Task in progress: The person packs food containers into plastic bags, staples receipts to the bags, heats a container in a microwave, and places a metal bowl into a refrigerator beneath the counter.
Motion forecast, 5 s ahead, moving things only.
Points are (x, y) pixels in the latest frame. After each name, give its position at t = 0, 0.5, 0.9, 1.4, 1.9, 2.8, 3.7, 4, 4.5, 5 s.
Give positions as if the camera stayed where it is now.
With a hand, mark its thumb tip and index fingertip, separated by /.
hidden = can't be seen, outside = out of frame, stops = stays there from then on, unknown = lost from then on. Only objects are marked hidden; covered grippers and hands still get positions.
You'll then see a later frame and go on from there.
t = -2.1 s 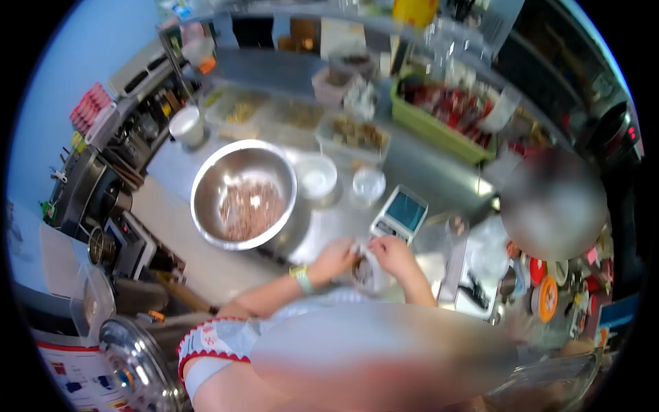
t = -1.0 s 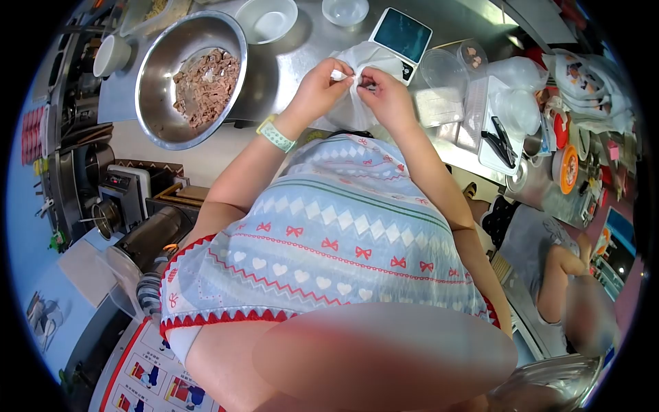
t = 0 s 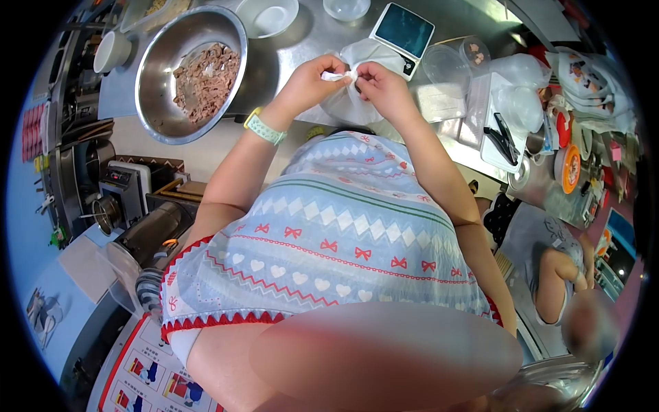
white plastic bag with food containers: (356, 87) (356, 83) (358, 90) (346, 93) (343, 101) (341, 109) (343, 103) (351, 89) (349, 96) (349, 111)
left hand: (348, 80)/(342, 75) (349, 75)/(344, 69) (337, 85)/(339, 69) (290, 66)/(285, 63) (323, 83)/(328, 68) (333, 78)/(340, 69) (331, 82)/(316, 88) (342, 90)/(331, 99) (315, 79)/(302, 89) (338, 90)/(346, 76)
right hand: (358, 82)/(356, 76) (361, 76)/(360, 69) (370, 78)/(360, 63) (403, 62)/(395, 54) (364, 70)/(368, 43) (341, 82)/(340, 73) (356, 96)/(353, 86) (345, 94)/(352, 79) (371, 106)/(373, 104) (366, 99)/(364, 84)

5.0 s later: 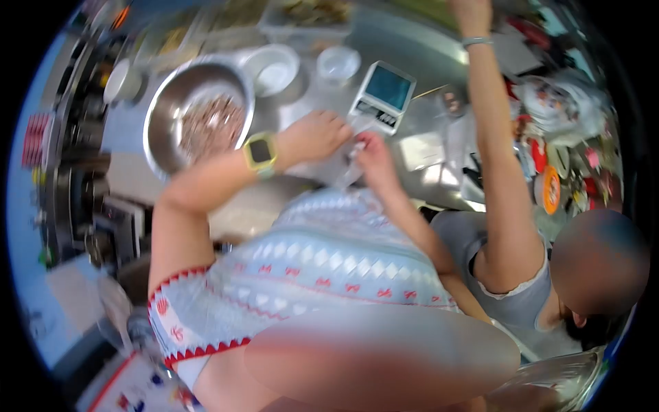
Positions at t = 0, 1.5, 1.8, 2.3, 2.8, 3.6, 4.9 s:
white plastic bag with food containers: (342, 163) (342, 152) (344, 150) (360, 146) (349, 151) (348, 150) (343, 148)
left hand: (333, 144)/(340, 132) (312, 132)/(297, 127) (299, 124)/(297, 124) (334, 152)/(335, 113) (331, 151)/(338, 131) (312, 138)/(309, 118) (476, 214)/(486, 204)
right hand: (356, 152)/(354, 139) (360, 157)/(359, 152) (348, 166)/(343, 170) (340, 155)/(329, 146) (348, 154)/(348, 146) (455, 99)/(450, 91) (598, 149)/(603, 144)

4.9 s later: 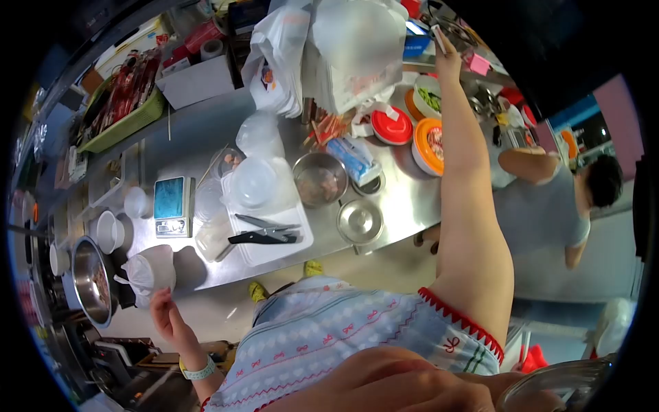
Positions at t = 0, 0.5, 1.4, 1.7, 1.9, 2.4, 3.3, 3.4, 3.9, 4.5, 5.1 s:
paper receipt: (439, 39) (437, 44) (433, 52) (317, 190) (192, 281) (168, 300) (160, 304) (160, 305) (161, 306) (162, 303) (156, 302)
black stapler: (266, 231) (266, 231) (266, 231) (266, 231) (266, 231) (266, 231) (221, 234) (168, 268) (114, 298) (119, 296) (210, 264)
left hand: (172, 308)/(168, 297) (200, 318)/(198, 309) (163, 321)/(148, 319) (142, 300)/(140, 299) (142, 305)/(143, 308) (141, 308)/(141, 302) (138, 308)/(138, 307) (138, 309)/(139, 308) (137, 310)/(138, 308) (137, 308)/(138, 306) (127, 284)/(124, 279)
right hand: (435, 42)/(436, 29) (417, 36)/(416, 29) (422, 71)/(421, 65) (289, 227)/(283, 220) (181, 294)/(185, 294) (161, 306)/(165, 301) (200, 253)/(202, 217) (142, 274)/(143, 246) (113, 302)/(105, 290) (111, 299)/(110, 291) (191, 253)/(200, 255)

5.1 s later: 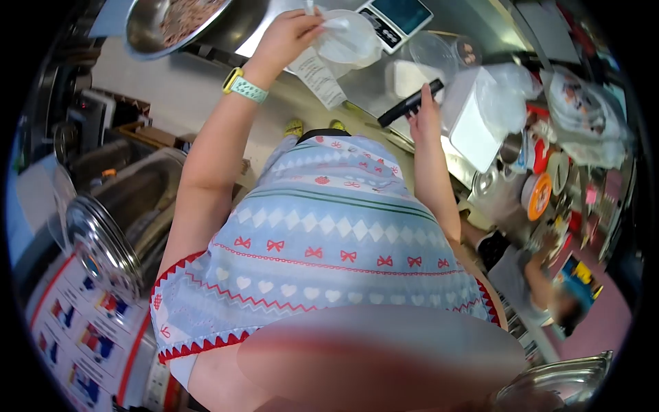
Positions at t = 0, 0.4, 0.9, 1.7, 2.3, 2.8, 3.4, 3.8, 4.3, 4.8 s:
white plastic bag with food containers: (344, 39) (344, 41) (365, 87) (516, 220) (519, 208) stops
paper receipt: (318, 78) (320, 79) (319, 130) (494, 224) (506, 224) stops
black stapler: (410, 103) (410, 71) (414, 116) (414, 116) (416, 125) (357, 95) hidden hidden hidden hidden
clear round plastic lid: (429, 54) (429, 54) (429, 54) hidden hidden hidden hidden (335, 103) (316, 94) (302, 139)
left hand: (321, 29)/(321, 20) (317, 17)/(323, 22) (395, 53)/(389, 62) (529, 219)/(529, 220) (436, 161)/(441, 150) (357, 126)/(363, 113) (289, 167)/(286, 162) (306, 182)/(306, 175) (308, 175)/(307, 169) (294, 175)/(290, 175)
right hand: (426, 85)/(420, 91) (400, 74)/(431, 66) (409, 119)/(395, 104) (519, 237)/(519, 226) (520, 252)/(518, 245) (455, 211)/(451, 209) (325, 147)/(331, 146) (331, 112)/(335, 106) (318, 111)/(329, 99) (308, 132)/(304, 132)

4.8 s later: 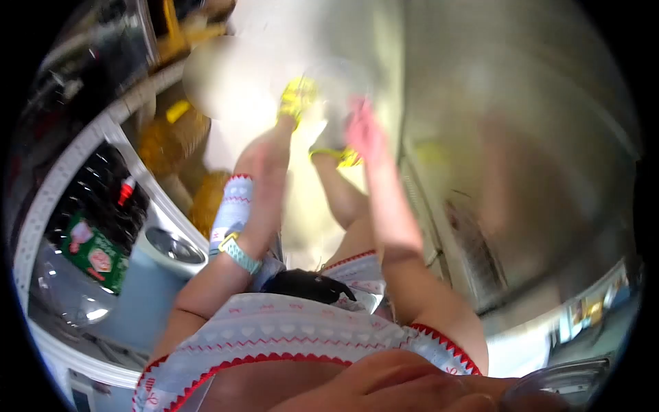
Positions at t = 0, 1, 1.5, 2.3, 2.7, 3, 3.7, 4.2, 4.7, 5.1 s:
clear round plastic lid: (338, 93) (616, 306) hidden hidden hidden hidden hidden hidden hidden hidden
rectangular container of white rice: (549, 310) (549, 310) (549, 310) (553, 328) outside outside outside hidden hidden hidden
right hand: (367, 107)/(361, 99) (596, 335)/(597, 334) unknown

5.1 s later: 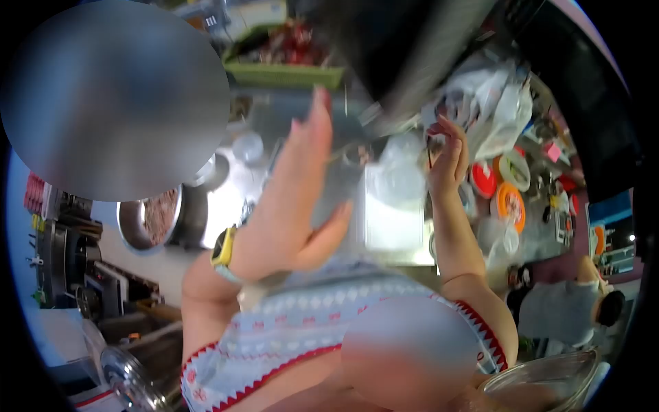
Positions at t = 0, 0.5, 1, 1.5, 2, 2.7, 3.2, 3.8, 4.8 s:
stainless steel refrigerator door: hidden hidden (198, 252) (198, 252) (198, 252) (192, 246) (151, 274) hidden (157, 278)
left hand: (339, 212)/(324, 112) outside outside (255, 356)/(250, 349) (265, 281)/(252, 278) (177, 236)/(173, 235) (149, 282)/(142, 282) (141, 291)/(135, 289) (159, 277)/(160, 273)
right hand: (459, 139)/(441, 119) (407, 208)/(403, 200) (265, 294)/(254, 293) (313, 285)/(309, 284) (394, 284)/(391, 281) (260, 291)/(261, 292) (193, 272)/(195, 274) (194, 227)/(195, 228) (187, 203)/(189, 204)

